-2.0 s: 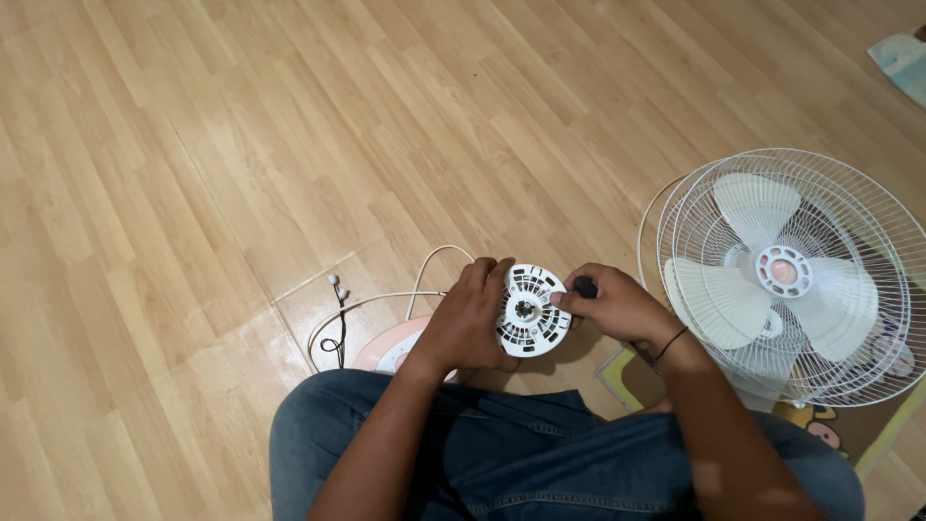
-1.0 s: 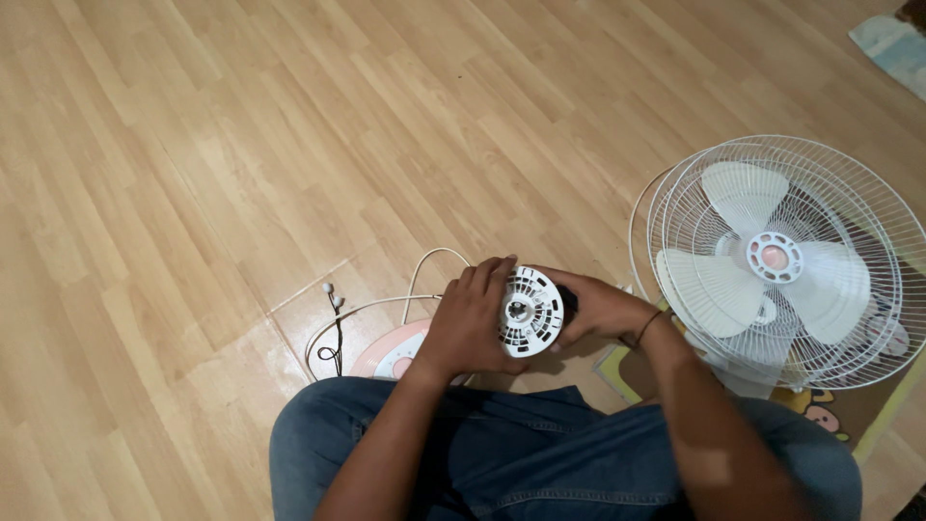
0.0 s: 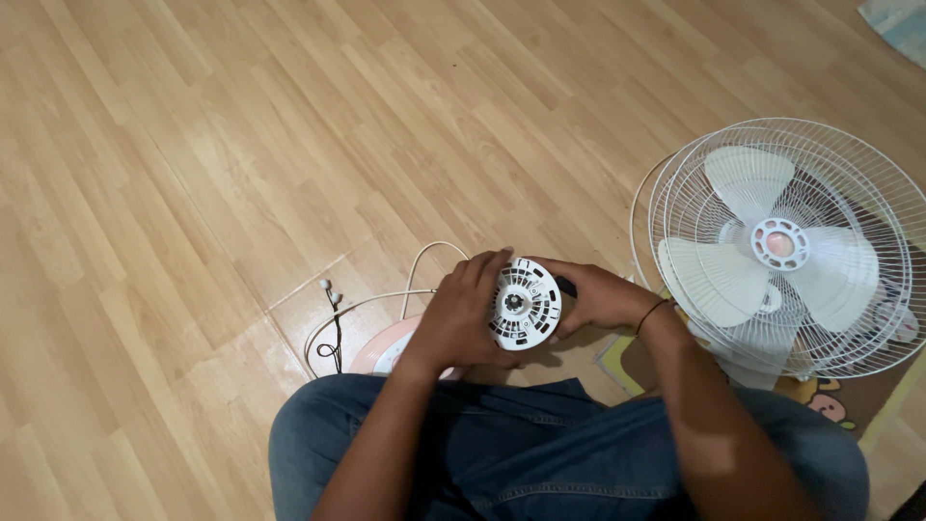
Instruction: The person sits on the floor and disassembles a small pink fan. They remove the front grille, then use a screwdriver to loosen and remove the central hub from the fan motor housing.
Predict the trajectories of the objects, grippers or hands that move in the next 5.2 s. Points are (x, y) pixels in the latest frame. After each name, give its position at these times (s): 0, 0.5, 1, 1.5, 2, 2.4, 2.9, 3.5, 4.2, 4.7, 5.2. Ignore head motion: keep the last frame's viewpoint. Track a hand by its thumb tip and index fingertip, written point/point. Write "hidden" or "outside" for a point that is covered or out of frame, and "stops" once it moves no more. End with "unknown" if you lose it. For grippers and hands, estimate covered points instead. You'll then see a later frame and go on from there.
black-handled screwdriver: (569, 288) (577, 286) (580, 286) (580, 286) (580, 287) (582, 286) (592, 289) (589, 293) (584, 302) (592, 317) (589, 320)
left hand: (518, 359)/(506, 250) (494, 354)/(495, 262) (494, 354)/(491, 259) (497, 357)/(495, 260) (495, 367)/(496, 262) (497, 366)/(488, 266) (492, 336)/(483, 279) (519, 359)/(499, 257) (532, 356)/(508, 259) stops
right hand: (558, 346)/(520, 261) (560, 347)/(522, 263) (559, 345)/(527, 261) (560, 344)/(525, 263) (566, 335)/(531, 264) (561, 334)/(540, 265) (564, 317)/(546, 277) (570, 316)/(563, 310) (565, 322)/(564, 330) (560, 319)/(558, 326) (555, 315)/(556, 322)

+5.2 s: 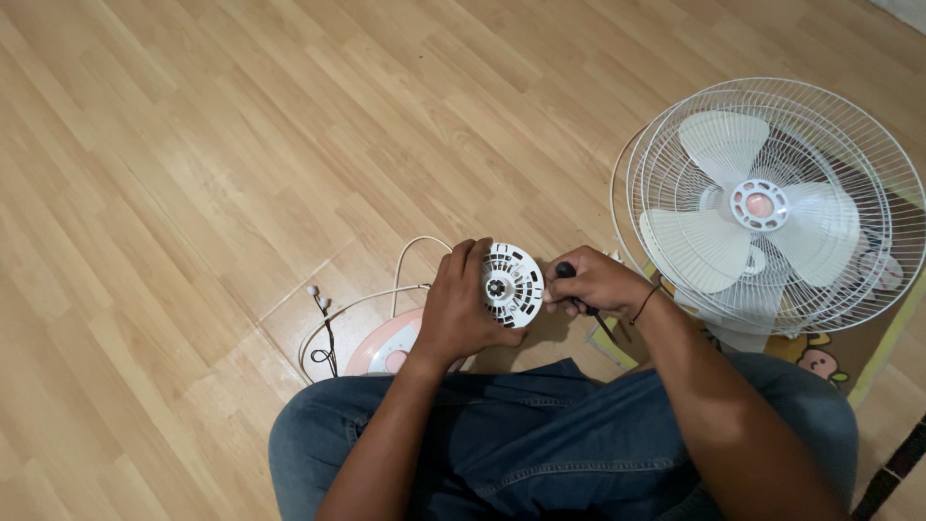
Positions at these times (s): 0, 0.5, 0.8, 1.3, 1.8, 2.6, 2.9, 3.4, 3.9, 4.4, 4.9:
pink fan body with white motor housing: (506, 285) (507, 287) (509, 288) (506, 291) (459, 305) (460, 303) (477, 301) (497, 294) (511, 296) stops
black-handled screwdriver: (582, 294) (586, 293) (600, 278) (566, 257) (563, 298) (559, 307) (560, 311) (545, 293) (584, 302) (536, 353) (535, 349)
left hand: (522, 330)/(487, 241) (531, 342)/(491, 239) (531, 348)/(492, 237) (496, 338)/(489, 256) (437, 334)/(449, 302) (436, 335)/(449, 299) (460, 333)/(463, 279) (468, 331)/(457, 280) (462, 293)/(459, 298) (460, 288)/(457, 290) (481, 319)/(451, 301)
right hand: (547, 292)/(548, 299) (548, 295)/(549, 304) (569, 279)/(564, 286) (559, 275)/(539, 265) (535, 269)/(522, 279) (517, 250)/(519, 285) (517, 252)/(520, 285) (519, 248)/(525, 280) (538, 308)/(549, 280) (492, 349)/(537, 294) (497, 347)/(539, 296)

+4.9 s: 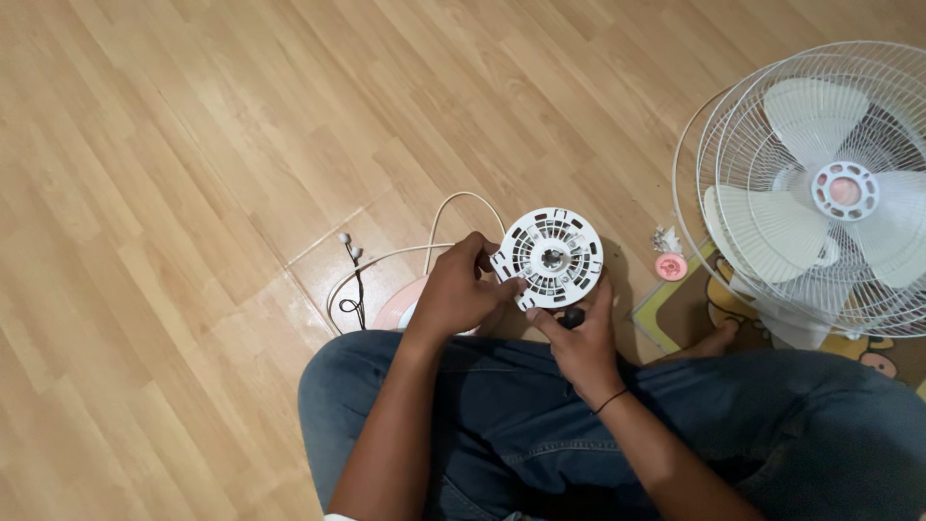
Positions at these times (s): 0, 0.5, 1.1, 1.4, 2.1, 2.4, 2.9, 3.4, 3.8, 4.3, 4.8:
black-handled screwdriver: (572, 317) (571, 314) (609, 300) (610, 299) (609, 303) (610, 304) (609, 301) (611, 302) (609, 306) (610, 307) (656, 345)
left hand: (521, 285)/(491, 264) (518, 286)/(493, 264) (517, 273)/(492, 261) (522, 276)/(491, 263) (521, 277)/(495, 264) (495, 267)/(492, 264) (483, 257)/(487, 257) (483, 256)/(493, 250) (484, 261)/(495, 256) (487, 263)/(496, 253) (461, 280)/(474, 275)
right hand: (533, 312)/(579, 264) (533, 311)/(580, 266) (559, 285)/(593, 268) (558, 287)/(581, 276) (560, 289)/(588, 274) (560, 290)/(591, 276) (557, 289)/(590, 276) (558, 290)/(587, 277) (559, 292)/(588, 278) (560, 294)/(590, 278) (696, 291)/(685, 288)

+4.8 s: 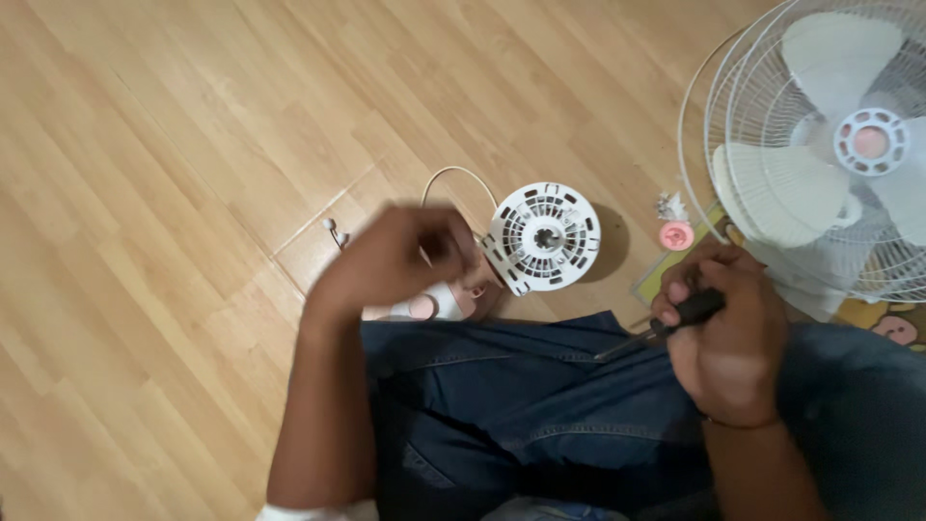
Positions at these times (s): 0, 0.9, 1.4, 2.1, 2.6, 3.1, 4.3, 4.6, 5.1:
black-handled screwdriver: (668, 323) (620, 383) (592, 361) (487, 313) (487, 307) (634, 326) (706, 291) (714, 307) (713, 311)
left hand: (455, 264)/(469, 258) (612, 372)/(612, 367) (575, 340)/(582, 334) (452, 300)/(463, 295) (457, 306)/(453, 309) (658, 378)/(626, 371) (649, 332)/(649, 304) (656, 342)/(656, 309) (662, 355)/(648, 314)
right hand: (712, 263)/(700, 261) (627, 407)/(621, 377) (601, 382)/(597, 376) (646, 296)/(632, 284) (605, 282)/(606, 270) (644, 301)/(623, 298) (748, 280)/(754, 248) (741, 313)/(756, 282) (743, 305)/(739, 286)

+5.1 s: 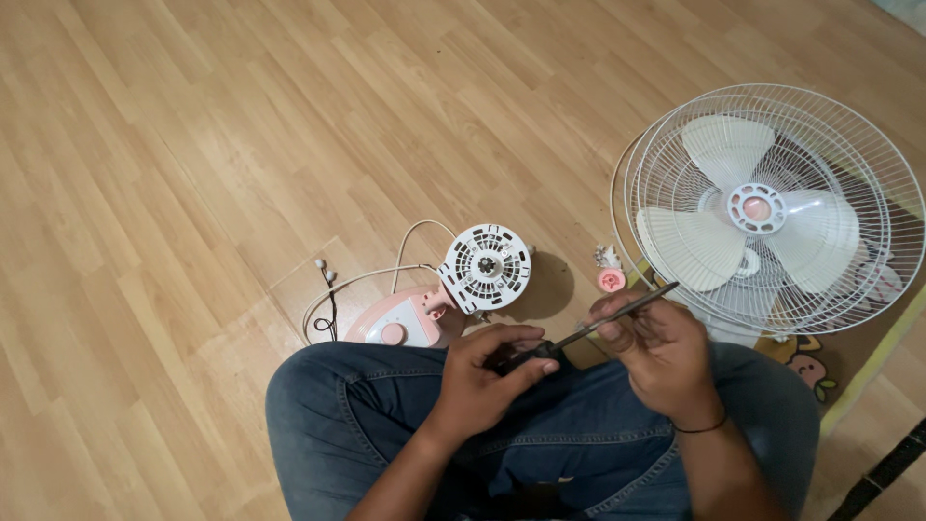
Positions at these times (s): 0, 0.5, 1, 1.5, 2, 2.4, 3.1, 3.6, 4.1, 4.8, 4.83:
pink fan body with white motor housing: (486, 268) (486, 268) (486, 268) (486, 268) (493, 275) (493, 284) stops
black-handled screwdriver: (584, 331) (561, 340) (562, 347) (561, 322) (562, 292) (552, 298) (554, 300) (555, 301) (552, 297) (543, 292) (544, 292)
left hand: (548, 367)/(539, 335) (546, 363)/(539, 342) (553, 368)/(550, 343) (566, 348)/(545, 330) (512, 329)/(476, 217) (502, 318)/(480, 227) (500, 317)/(483, 229) (502, 315)/(484, 229) (503, 318)/(487, 230) (514, 311)/(501, 233) (514, 310)/(501, 233)
right hand: (605, 326)/(603, 313) (581, 343)/(577, 325) (570, 340)/(575, 337) (569, 322)/(551, 321) (566, 300)/(552, 288) (551, 302)/(531, 290) (553, 308)/(523, 292) (556, 308)/(533, 296) (516, 297)/(528, 303) (523, 317)/(515, 266) (523, 316)/(515, 265)

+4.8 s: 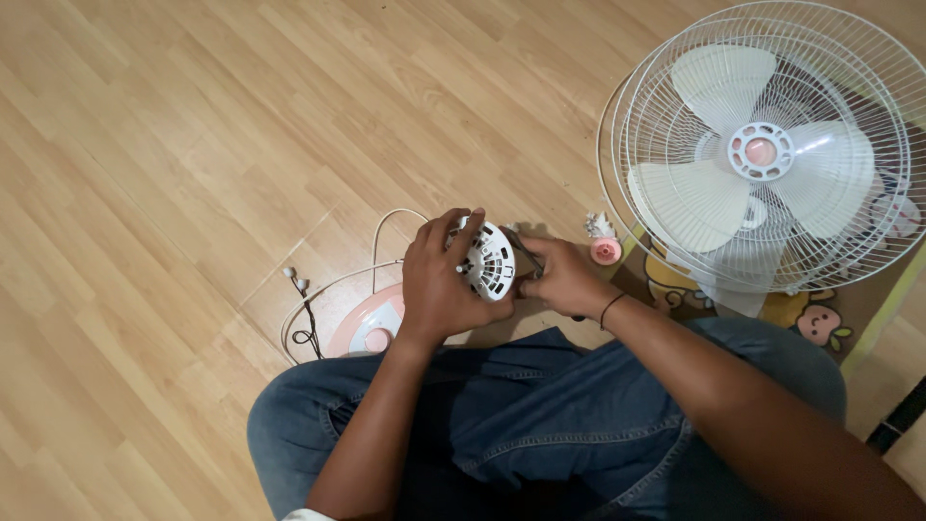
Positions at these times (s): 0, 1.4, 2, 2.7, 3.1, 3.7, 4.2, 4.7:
pink fan body with white motor housing: (486, 262) (469, 254) stops
black-handled screwdriver: (538, 263) (492, 195) (487, 190) (506, 159) (508, 158) (506, 158) (504, 163) (566, 302)
left hand: (507, 292)/(481, 212) (485, 295)/(444, 205) (482, 287)/(440, 204) (489, 287)/(442, 206) (487, 293)/(443, 207) (484, 297)/(447, 210) (489, 291)/(441, 207) (480, 312)/(440, 209)
right hand: (519, 292)/(504, 238) (495, 202)/(484, 213) (493, 198)/(476, 217) (488, 197)/(466, 213) (501, 189)/(471, 211) (503, 190)/(475, 212) (493, 199)/(480, 215) (548, 301)/(533, 270)

